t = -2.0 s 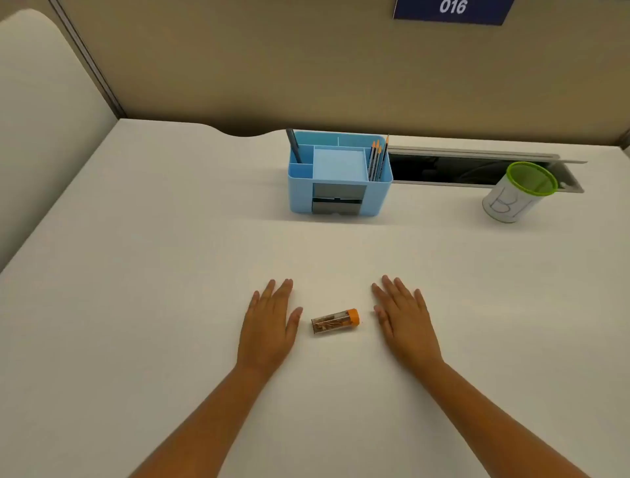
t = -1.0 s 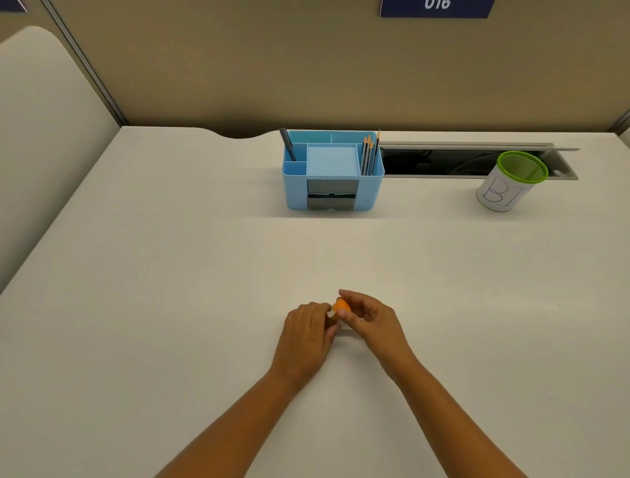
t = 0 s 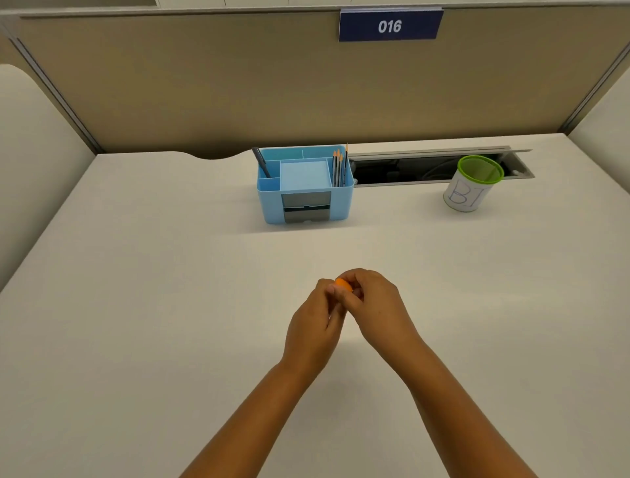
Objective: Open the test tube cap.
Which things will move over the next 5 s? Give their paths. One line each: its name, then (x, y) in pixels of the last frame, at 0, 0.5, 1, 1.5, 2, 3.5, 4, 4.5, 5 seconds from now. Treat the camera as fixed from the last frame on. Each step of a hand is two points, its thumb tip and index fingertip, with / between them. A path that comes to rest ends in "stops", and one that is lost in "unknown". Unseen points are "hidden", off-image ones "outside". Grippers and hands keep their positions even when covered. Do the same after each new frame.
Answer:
clear test tube: (334, 306) (337, 305) (340, 308) (344, 312) (348, 316) (341, 312) (338, 300) (347, 318) (349, 317)
orange cap: (343, 285) (344, 288) (358, 292) (357, 291) hidden (347, 286) (343, 262) (348, 271) (346, 271)
left hand: (343, 297)/(347, 297) (354, 301)/(349, 301) (367, 305)/(368, 312) (361, 303)/(356, 305) (370, 318)/(374, 316) (361, 288)/(366, 291) (328, 269)/(364, 283) (347, 284)/(377, 292) (344, 283)/(370, 297)
right hand: (334, 278)/(337, 273) (339, 281)/(338, 280) (337, 280)/(358, 294) (336, 281)/(358, 300) (349, 288)/(369, 306) (346, 283)/(329, 267) (355, 273)/(326, 258) (353, 275)/(325, 267) (349, 279)/(321, 274)

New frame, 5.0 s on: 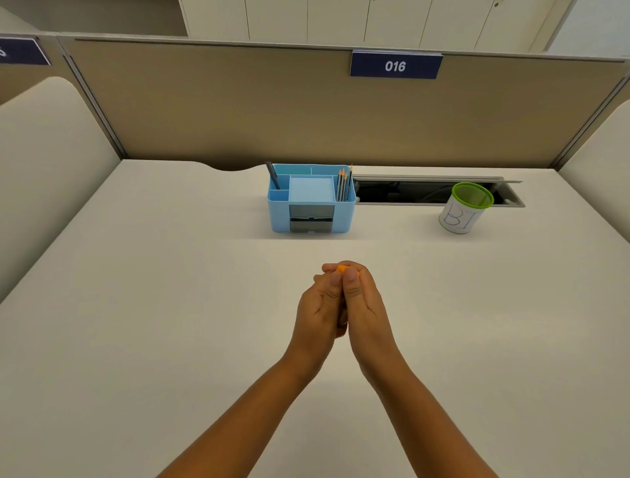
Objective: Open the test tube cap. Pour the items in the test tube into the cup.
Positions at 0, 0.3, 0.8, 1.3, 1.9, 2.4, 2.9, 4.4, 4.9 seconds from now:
clear test tube: (343, 307) (339, 300) (333, 294) (335, 288) (307, 303) (310, 303) (320, 301) (485, 199) (497, 195)
orange cap: (343, 269) (341, 265) (332, 266) (337, 258) (341, 315) (340, 319) hidden (341, 316) (341, 316)
left hand: (340, 276)/(362, 292) (337, 269)/(353, 292) (329, 269)/(341, 297) (334, 271)/(348, 284) (314, 298)/(320, 291) (317, 298)/(322, 292) (318, 291)/(328, 287) (330, 303)/(321, 296) (326, 305)/(324, 298)
right hand: (345, 273)/(320, 269) (341, 268)/(317, 263) (332, 269)/(310, 259) (342, 259)/(321, 251) (330, 319)/(332, 301) (326, 323)/(337, 310) (331, 305)/(322, 306) (483, 195)/(481, 204) (489, 193)/(516, 195)

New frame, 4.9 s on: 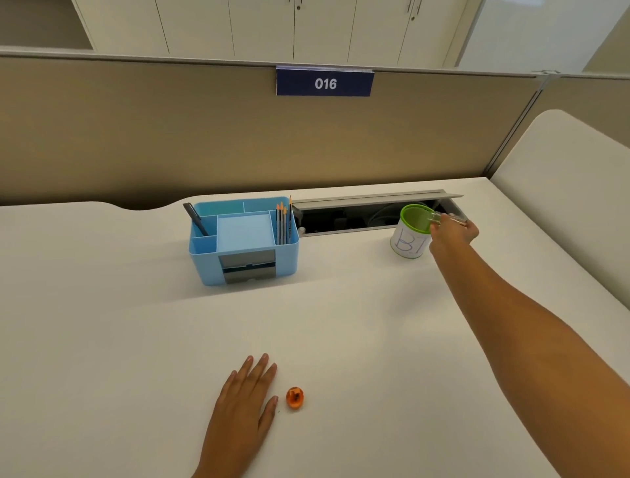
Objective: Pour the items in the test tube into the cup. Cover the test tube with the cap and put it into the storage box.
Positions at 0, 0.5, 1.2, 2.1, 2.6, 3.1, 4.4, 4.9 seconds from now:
clear test tube: (446, 219) (454, 212) (449, 205) (446, 201) (387, 270) (326, 361) (303, 377) (304, 379)
orange cap: (294, 397) (294, 397) (294, 397) (294, 397) (294, 397) (294, 397) (276, 397) (275, 395)
left hand: (275, 387)/(274, 366) (274, 390)/(274, 365) (274, 390)/(274, 366) (275, 391)/(274, 367) (294, 424)/(283, 386) (291, 405)/(285, 399) (287, 401)/(282, 391) (284, 397)/(283, 382)
right hand: (439, 218)/(464, 217) (446, 211)/(471, 205) (441, 208)/(465, 198) (436, 204)/(459, 191) (385, 270)/(400, 264) (327, 362)/(336, 351) (295, 388)/(313, 357) (296, 388)/(316, 360)

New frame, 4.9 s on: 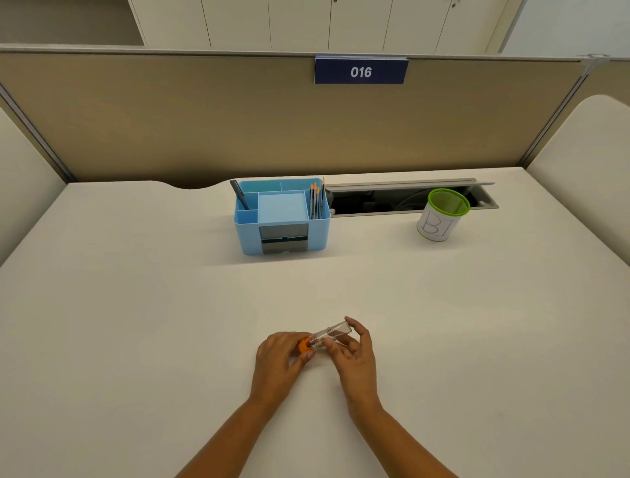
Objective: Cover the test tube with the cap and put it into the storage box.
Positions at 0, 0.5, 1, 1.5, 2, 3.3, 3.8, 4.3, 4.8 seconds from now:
clear test tube: (331, 333) (331, 333) (329, 332) (332, 307) (331, 300) (314, 306) (312, 305) (318, 321) (307, 311)
orange cap: (305, 345) (303, 343) (301, 339) (303, 317) (299, 305) (286, 299) (284, 297) (291, 306) (278, 299)
left hand: (313, 347)/(312, 337) (308, 345)/(310, 332) (305, 341)/(311, 331) (307, 311)/(322, 311) (306, 303)/(306, 296) (291, 296)/(294, 284) (288, 294)/(293, 283) (298, 306)/(305, 287) (285, 298)/(291, 280)
right hand: (324, 341)/(342, 318) (325, 340)/(342, 317) (324, 338)/(340, 314) (323, 313)/(345, 288) (338, 298)/(349, 283) (323, 308)/(325, 298) (325, 306)/(325, 305) (336, 303)/(339, 346) (325, 304)/(316, 324)

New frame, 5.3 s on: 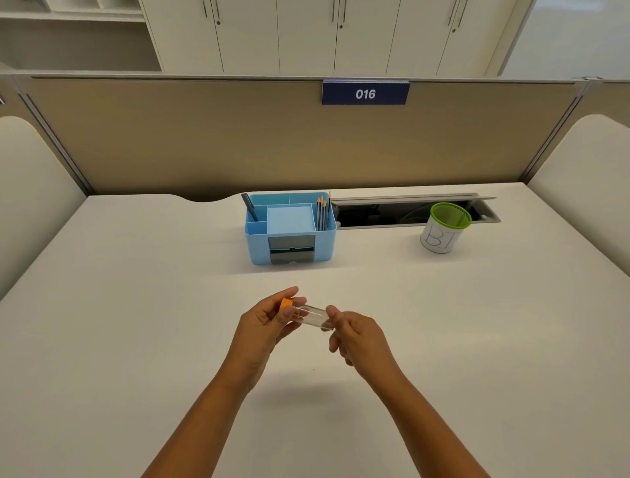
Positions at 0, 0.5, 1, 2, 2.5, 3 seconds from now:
clear test tube: (312, 315) (310, 316) (319, 323) (289, 307) (297, 240) (299, 219)
orange cap: (286, 306) (287, 311) (292, 312) (270, 301) (277, 237) (280, 218)
left hand: (291, 306)/(298, 289) (286, 300)/(295, 287) (299, 308)/(302, 292) (262, 283)/(269, 281) (263, 231)/(258, 222) (271, 216)/(260, 211)
right hand: (328, 303)/(321, 329) (317, 315)/(317, 318) (336, 301)/(322, 342) (304, 294)/(299, 312) (307, 235)/(309, 239) (319, 215)/(317, 218)

